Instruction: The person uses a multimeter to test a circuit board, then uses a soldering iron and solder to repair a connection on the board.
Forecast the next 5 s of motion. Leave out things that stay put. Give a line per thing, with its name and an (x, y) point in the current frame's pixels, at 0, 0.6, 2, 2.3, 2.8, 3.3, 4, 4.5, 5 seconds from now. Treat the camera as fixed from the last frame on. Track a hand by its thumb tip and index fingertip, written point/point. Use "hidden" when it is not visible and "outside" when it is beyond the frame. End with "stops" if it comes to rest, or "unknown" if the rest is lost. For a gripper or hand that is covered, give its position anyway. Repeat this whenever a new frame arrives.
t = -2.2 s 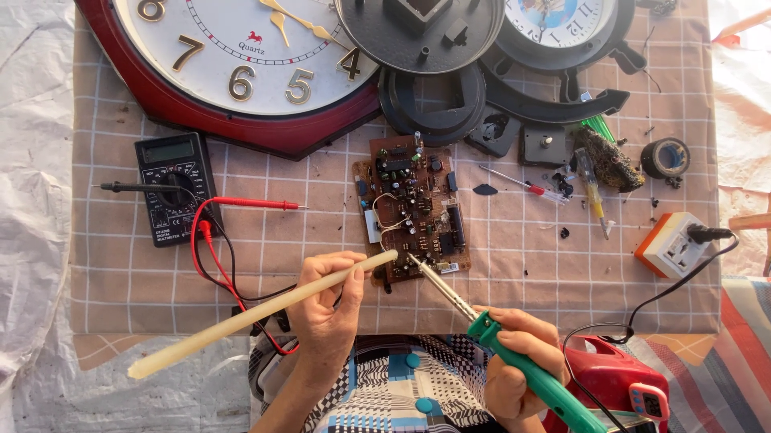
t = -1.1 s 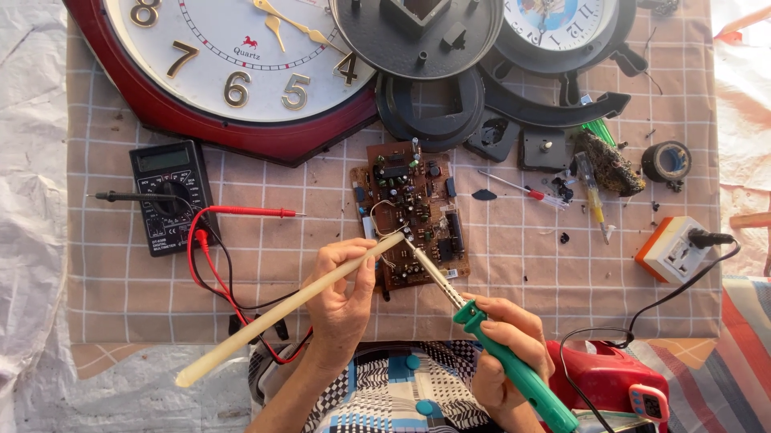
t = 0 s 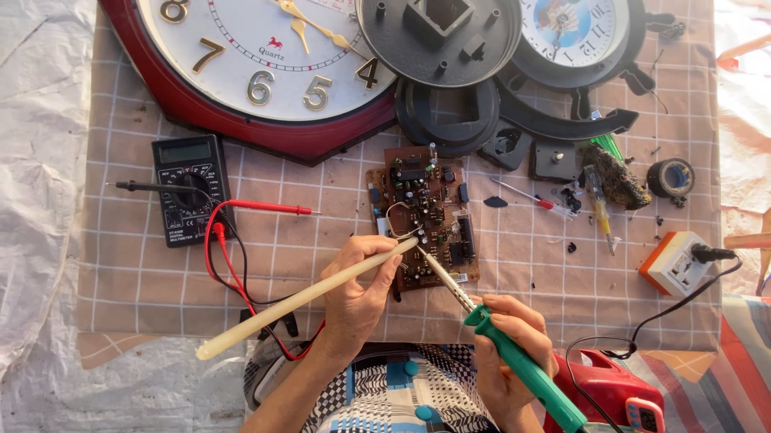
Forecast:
green-handled soldering iron: (501, 343) (507, 353) (470, 342) (465, 340) (478, 338) (480, 334) (481, 336) (481, 332) (484, 331)
right hand: (486, 338)/(501, 321) (493, 349)/(505, 334) (454, 338)/(465, 327) (450, 332)/(459, 322) (468, 340)/(479, 327) (467, 334)/(478, 320) (471, 336)/(482, 321) (469, 331)/(480, 317) (468, 330)/(480, 314)

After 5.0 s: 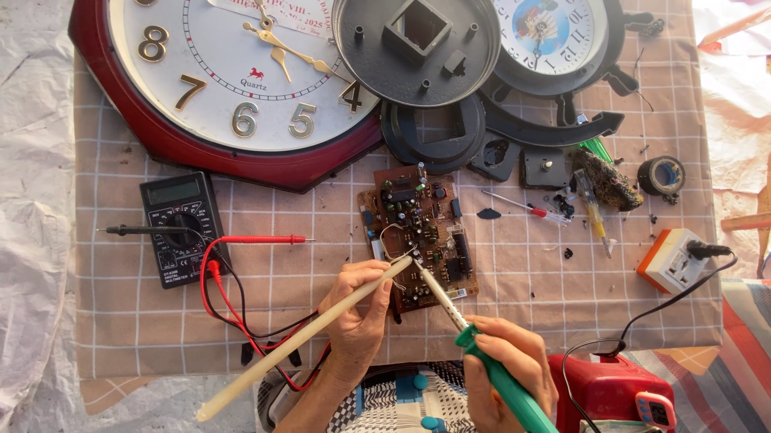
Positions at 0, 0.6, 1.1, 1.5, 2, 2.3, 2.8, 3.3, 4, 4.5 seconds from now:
green-handled soldering iron: (483, 357) (476, 361) (463, 363) (467, 368) (467, 368) (470, 371) (463, 369) (453, 375) stops
right hand: (467, 357)/(478, 340) (463, 359)/(470, 347) (447, 357)/(451, 350) (455, 363)/(459, 356) (452, 362)/(458, 357) (456, 367)/(462, 360) (449, 363)/(453, 360) (437, 369)/(438, 367) (439, 368)/(442, 367) (439, 358)/(442, 359)

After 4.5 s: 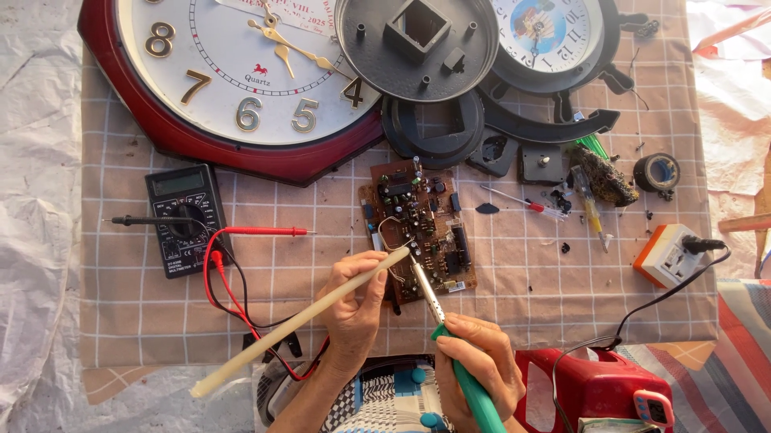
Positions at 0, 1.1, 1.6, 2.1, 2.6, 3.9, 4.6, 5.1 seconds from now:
long pale yellow glue stick: (301, 319) (303, 314) (303, 317) (296, 309) (303, 309) (304, 306) (301, 301) (306, 295)
green-handled soldering iron: (453, 356) (454, 361) (448, 368) (468, 372) (471, 376) (463, 370) (455, 369) (461, 360)
right hand: (438, 343)/(441, 343) (437, 352)/(438, 351) (431, 356)/(431, 356) (445, 353)/(451, 352) (449, 361)/(451, 361) (446, 358)/(448, 359) (440, 368)/(433, 359) (450, 363)/(444, 356)

